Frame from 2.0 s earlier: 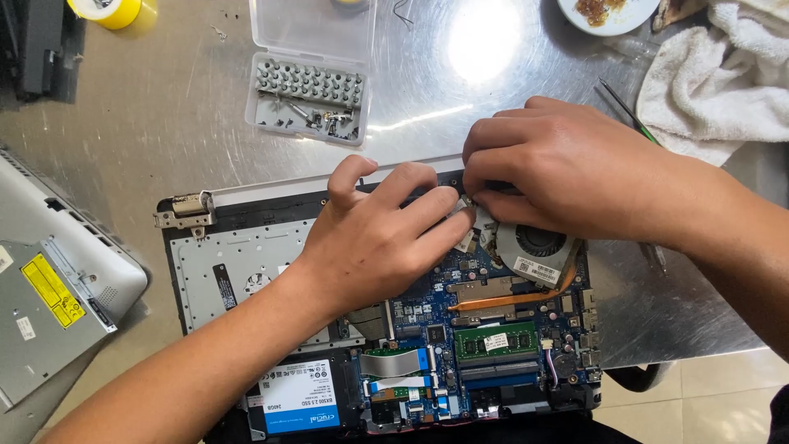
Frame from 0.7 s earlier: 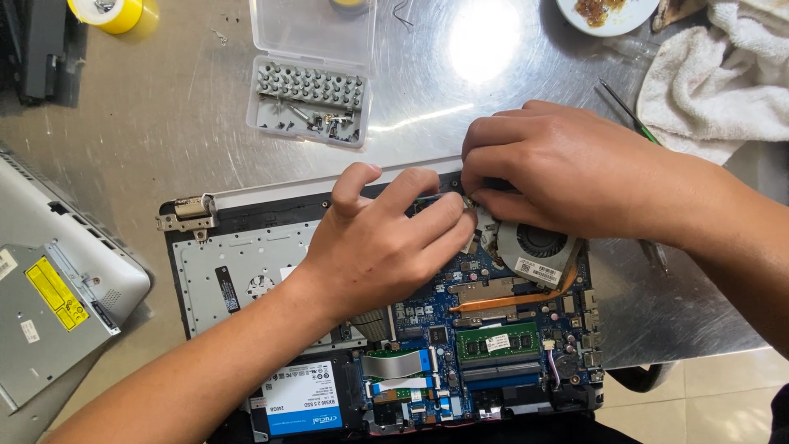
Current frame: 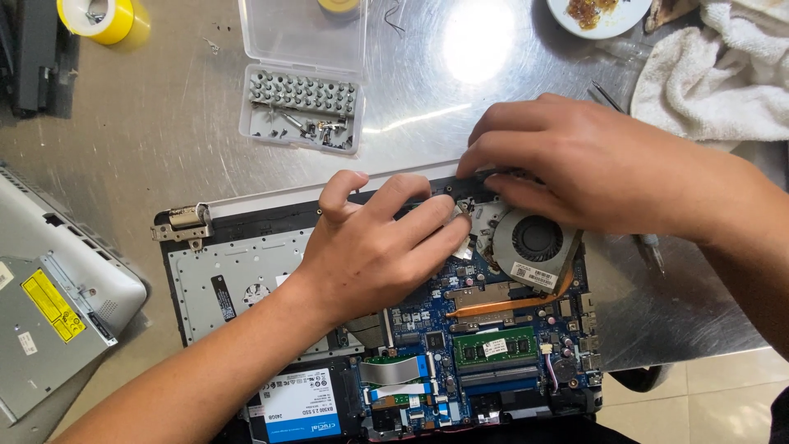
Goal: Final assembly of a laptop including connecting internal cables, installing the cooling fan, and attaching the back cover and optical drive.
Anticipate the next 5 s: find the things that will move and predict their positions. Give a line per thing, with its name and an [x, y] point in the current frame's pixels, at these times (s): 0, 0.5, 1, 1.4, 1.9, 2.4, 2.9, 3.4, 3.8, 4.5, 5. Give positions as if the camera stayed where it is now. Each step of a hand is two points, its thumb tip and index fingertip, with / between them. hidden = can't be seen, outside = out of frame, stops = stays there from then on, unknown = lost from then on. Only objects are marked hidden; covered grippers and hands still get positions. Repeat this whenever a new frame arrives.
black display cable with white tag: [465, 216] [464, 209] [470, 192] [468, 191] [479, 191] [485, 176] [487, 174] [486, 174] [484, 174] [480, 184] [478, 189]
left hand: [437, 208]/[443, 228] [457, 215]/[462, 195] [473, 198]/[467, 171] [477, 197]/[467, 164] [473, 195]/[469, 183] [483, 181]/[465, 192] [482, 180]/[459, 196] [489, 177]/[460, 191] [488, 181]/[461, 195] [493, 176]/[455, 196] [491, 183]/[446, 197]
right hand: [488, 186]/[466, 174] [508, 198]/[493, 161] [507, 193]/[477, 172] [505, 188]/[480, 173] [527, 175]/[524, 147] [546, 152]/[547, 123] [561, 140]/[563, 101] [585, 116]/[591, 84] [576, 128]/[580, 95] [508, 195]/[487, 173] [509, 208]/[487, 174]

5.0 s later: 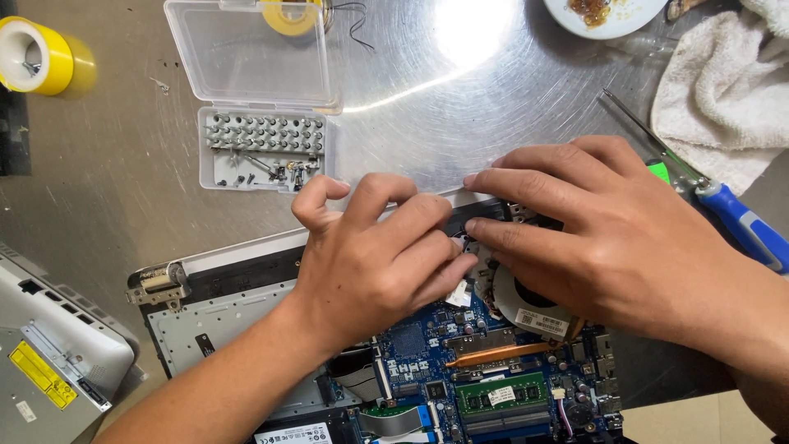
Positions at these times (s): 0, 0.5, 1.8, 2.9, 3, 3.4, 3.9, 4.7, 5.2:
silver laptop cooling fan: [535, 292] [535, 292] [539, 286] [515, 273] [517, 272] [520, 274] [516, 273] [518, 274] [522, 275]
black display cable with white tag: [465, 243] [456, 247] [448, 287] hidden hidden hidden hidden hidden hidden
left hand: [478, 240]/[427, 256] [433, 248]/[431, 257] [450, 279]/[454, 273] [511, 340]/[491, 271] [512, 333]/[493, 267] [511, 333]/[510, 279] [511, 341]/[504, 268] [509, 329]/[481, 279] [513, 326]/[496, 282]
right hand: [502, 260]/[474, 224] [521, 256]/[496, 238] [540, 353]/[540, 252] [586, 324]/[570, 264] [579, 327]/[565, 273] [568, 329]/[552, 264] [567, 325]/[558, 233] [560, 317]/[544, 240] [559, 317]/[551, 259]

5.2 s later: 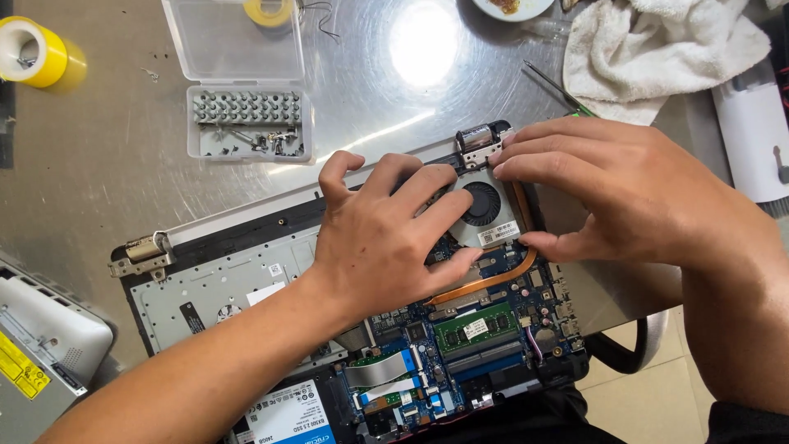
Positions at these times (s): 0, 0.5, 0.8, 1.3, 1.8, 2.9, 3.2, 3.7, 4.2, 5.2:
silver laptop cooling fan: [482, 208] [480, 209] [479, 211] [476, 203] [479, 221] [484, 215] [482, 215] [481, 215] [484, 218] [488, 225]
left hand: [478, 243]/[460, 204] [474, 246]/[466, 205] [483, 248]/[459, 199] [474, 237]/[453, 185] [469, 259]/[472, 171] [494, 249]/[472, 163] [497, 250]/[459, 169] [494, 255]/[467, 168] [493, 250]/[455, 171] [492, 255]/[467, 169]
right hand: [515, 233]/[499, 173] [519, 239]/[497, 173] [532, 242]/[490, 179] [528, 247]/[494, 150] [520, 264]/[479, 171] [525, 251]/[505, 168] [520, 247]/[503, 168] [524, 249]/[496, 177] [532, 260]/[502, 180] [537, 266]/[504, 188]

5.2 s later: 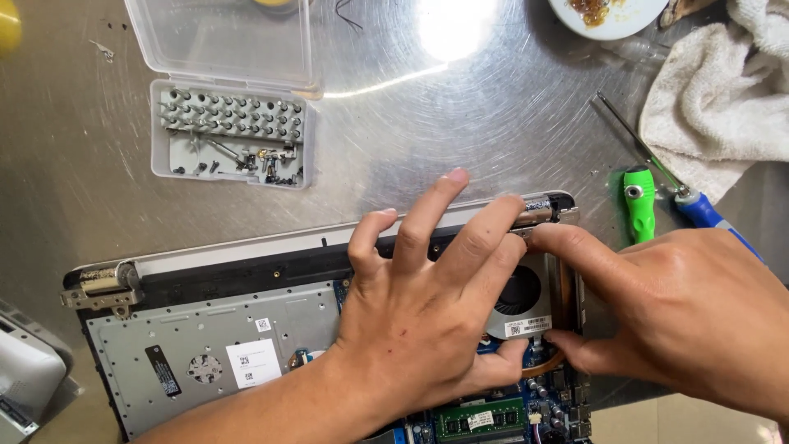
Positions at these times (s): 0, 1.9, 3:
silver laptop cooling fan: [519, 295] [504, 269] hidden
silver laptop back cover: [25, 376] outside outside
left hand: [521, 341]/[509, 241] outside outside

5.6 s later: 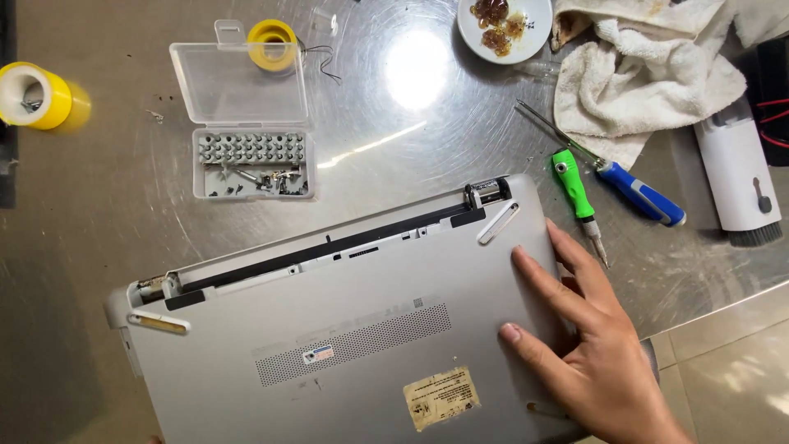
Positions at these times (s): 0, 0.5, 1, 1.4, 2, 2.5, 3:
silver laptop back cover: [357, 345] [345, 343] [351, 333] [348, 335] [341, 310] [360, 353] [357, 398]
right hand: [511, 331]/[521, 255] [480, 293]/[502, 203] [460, 287]/[481, 202] [435, 276]/[437, 214] [432, 284]/[491, 168] [524, 398]/[553, 318] [540, 413]/[546, 346]

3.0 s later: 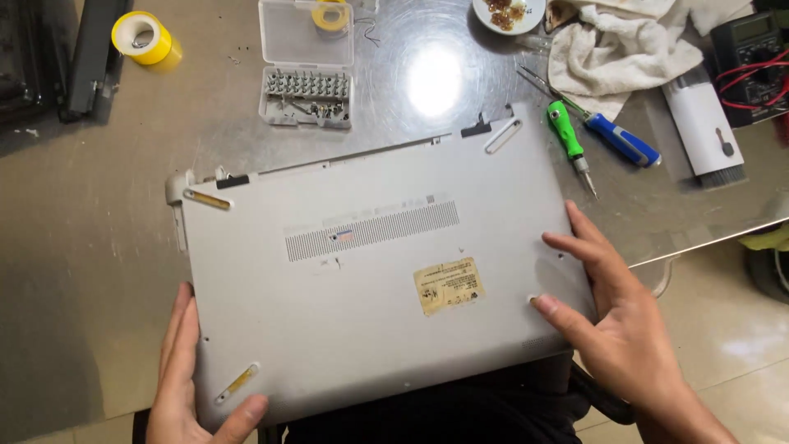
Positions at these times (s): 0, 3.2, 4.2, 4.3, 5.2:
silver laptop back cover: [382, 271] hidden [84, 253] stops
green screwdriver: [570, 142] [570, 142] [593, 122] [591, 123] [615, 131]
left hand: [260, 396]/[190, 299] [249, 176]/[225, 133] [512, 183]/[508, 174] [511, 185]/[504, 177] [508, 179]/[495, 172]
right hand: [542, 302]/[548, 242] [546, 132]/[545, 75] [623, 109]/[640, 73] [619, 111]/[637, 76] [648, 123]/[685, 96]

